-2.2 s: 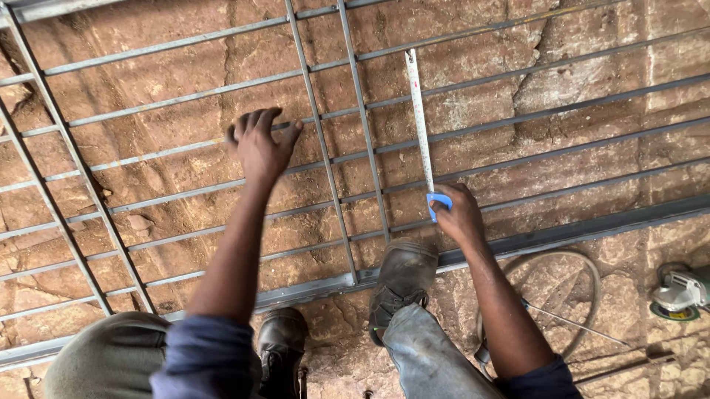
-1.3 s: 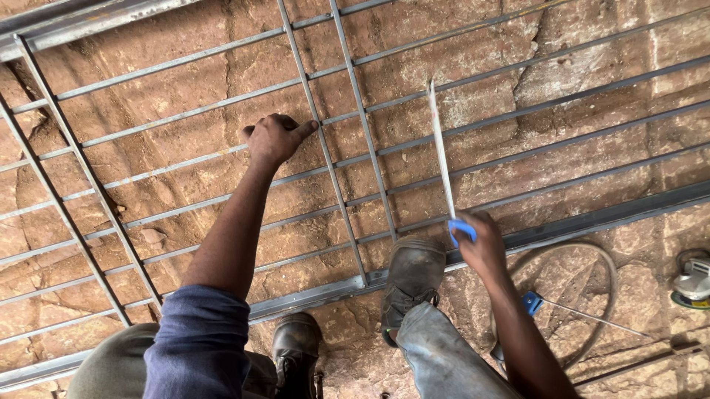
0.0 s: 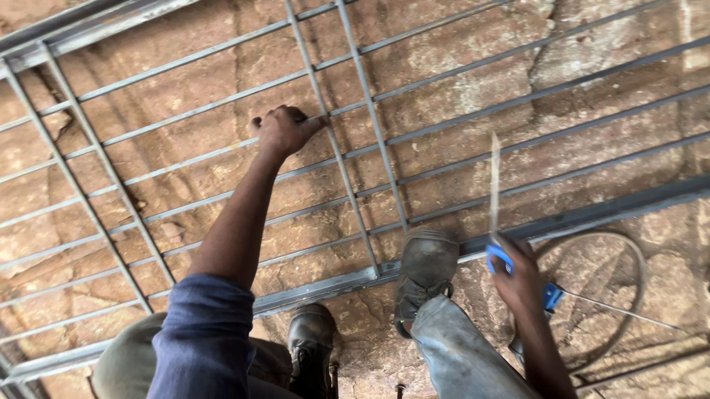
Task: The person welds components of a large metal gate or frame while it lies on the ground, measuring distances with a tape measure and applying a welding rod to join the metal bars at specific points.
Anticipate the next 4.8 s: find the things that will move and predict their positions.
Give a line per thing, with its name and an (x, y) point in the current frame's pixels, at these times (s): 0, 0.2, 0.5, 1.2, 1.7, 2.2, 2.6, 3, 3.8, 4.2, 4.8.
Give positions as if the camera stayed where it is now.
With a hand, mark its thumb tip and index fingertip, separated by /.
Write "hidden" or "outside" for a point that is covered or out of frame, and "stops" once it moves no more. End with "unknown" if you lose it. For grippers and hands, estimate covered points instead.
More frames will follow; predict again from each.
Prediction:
blue tape measure: (498, 259) (503, 293) (477, 315) stops
blue and black welding electrode holder with rod: (547, 303) (547, 303) (547, 303) (560, 302) (427, 260) (262, 259) (259, 242) (256, 233) (257, 234) (255, 234) (262, 228)
left hand: (330, 123)/(308, 126) (337, 137)/(309, 126) (340, 138)/(311, 124) (339, 132)/(307, 113) (334, 118)/(309, 110) (288, 73)/(284, 85) (274, 74)/(288, 90) (276, 72)/(288, 81) (308, 80)/(308, 59) (294, 71)/(295, 77) (284, 71)/(289, 84)
right hand: (489, 257)/(492, 237) (495, 292)/(499, 270) (491, 301)/(501, 291) (548, 295)/(575, 288) (464, 263)/(484, 222) (311, 269)/(308, 236) (301, 252)/(300, 217) (299, 246)/(301, 210) (300, 248)/(298, 212) (297, 247)/(295, 210) (298, 244)/(300, 206)

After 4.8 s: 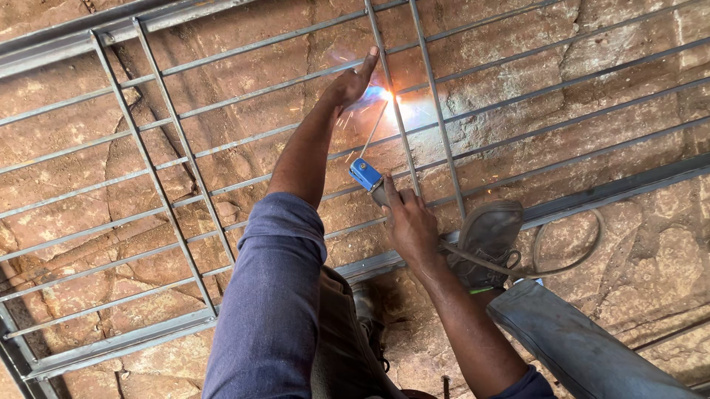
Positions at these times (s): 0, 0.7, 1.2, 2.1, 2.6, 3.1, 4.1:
blue and black welding electrode holder with rod: (374, 184) (401, 169) (406, 165) (408, 170) (415, 174) (562, 133) (529, 199)
left hand: (372, 52)/(358, 73) (371, 52)/(355, 78) (371, 52)/(345, 70) (360, 120)/(339, 116) (373, 162)/(355, 147) (402, 150)/(373, 139) (394, 153)/(379, 155)
right hand: (383, 212)/(391, 174) (411, 199)/(418, 162) (412, 194)/(421, 156) (414, 195)/(422, 159) (421, 199)/(431, 163) (556, 150)/(548, 137) (519, 213)/(519, 204)

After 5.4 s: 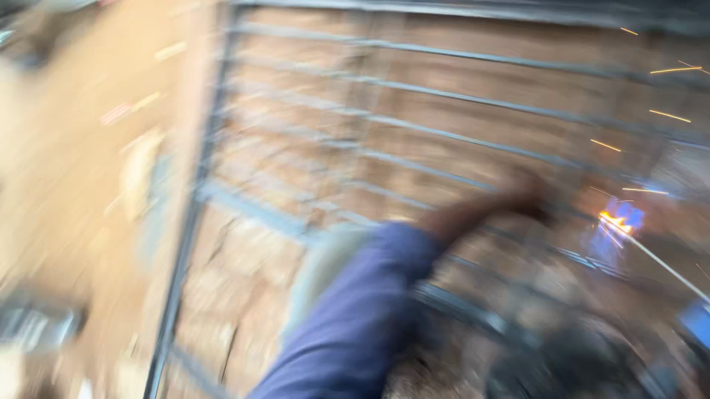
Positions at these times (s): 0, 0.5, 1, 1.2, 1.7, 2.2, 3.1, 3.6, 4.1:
blue and black welding electrode holder with rod: (697, 330) outside outside outside (690, 382) (689, 375) (693, 379) (694, 380) (707, 383)

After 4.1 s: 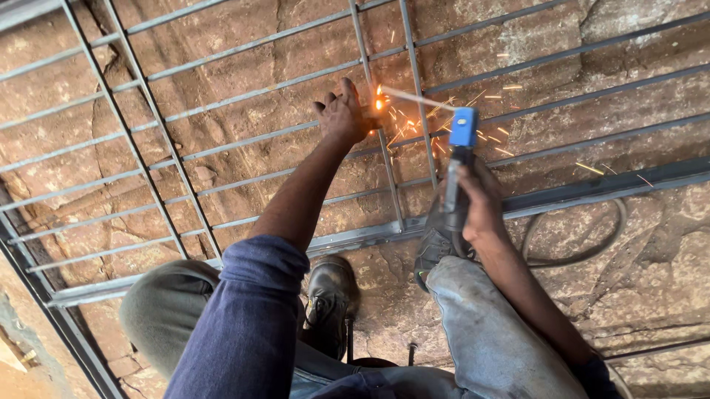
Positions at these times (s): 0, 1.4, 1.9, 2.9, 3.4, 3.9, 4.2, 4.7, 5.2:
blue tape measure: hidden (508, 251) (605, 251) (483, 145) (538, 96) (523, 163) (517, 160) (540, 155) (586, 90)
blue and black welding electrode holder with rod: (460, 155) (608, 277) stops
left hand: (386, 128)/(345, 85) (376, 202)/(358, 184) (423, 239)/(407, 218) (461, 145)/(452, 140) (382, 114)/(392, 119) (404, 119)/(399, 128) (405, 123)/(389, 117) (405, 141)/(393, 137) (409, 146)/(396, 144)
right hand: (465, 172)/(456, 161) (503, 254)/(522, 232) (616, 260)/(596, 245) (482, 164)/(455, 126) (546, 111)/(522, 95) (512, 163)/(511, 148) (506, 158)/(505, 143) (528, 158)/(527, 145) (573, 99)/(580, 94)

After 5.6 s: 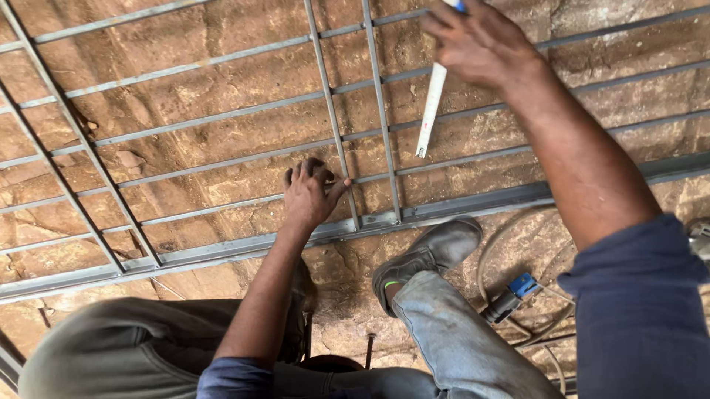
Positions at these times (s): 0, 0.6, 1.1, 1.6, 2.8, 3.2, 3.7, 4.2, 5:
blue tape measure: (454, 4) (407, 26) (417, 24) (406, 87) hidden outside outside outside outside
left hand: (350, 184)/(331, 180) (352, 185)/(330, 182) (351, 187)/(331, 184) (351, 187)/(330, 186) (334, 173)/(310, 156) (334, 185)/(306, 171) (335, 183)/(306, 172) stops
right hand: outside (446, 62)/(447, 65) (451, 67)/(449, 72) (446, 111)/(449, 122) unknown

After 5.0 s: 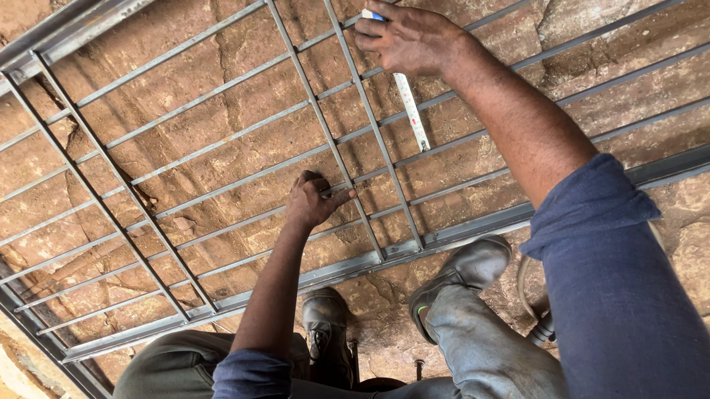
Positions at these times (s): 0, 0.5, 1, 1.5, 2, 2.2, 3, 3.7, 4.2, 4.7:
blue tape measure: (375, 17) (376, 18) (390, 17) (555, 192) (488, 285) stops
blue and black welding electrode holder with rod: (545, 327) (545, 327) (545, 327) (545, 327) (545, 327) outside outside outside outside (246, 398)
left hand: (355, 198)/(329, 192) (356, 196)/(330, 190) (356, 197)/(329, 193) (357, 195)/(331, 192) (355, 187)/(324, 175) (358, 188)/(327, 172) (356, 190)/(326, 173) (323, 156)/(313, 153) (327, 153)/(315, 152) (323, 158)/(318, 159)
right hand: (424, 45)/(419, 49) (425, 47)/(418, 54) (420, 39)/(421, 46) (557, 210)/(540, 184) (526, 296)/(544, 282) (539, 300)/(555, 288) (624, 336)/(659, 307) (345, 295)/(345, 271) (338, 289)/(337, 265) (337, 290)/(332, 264)

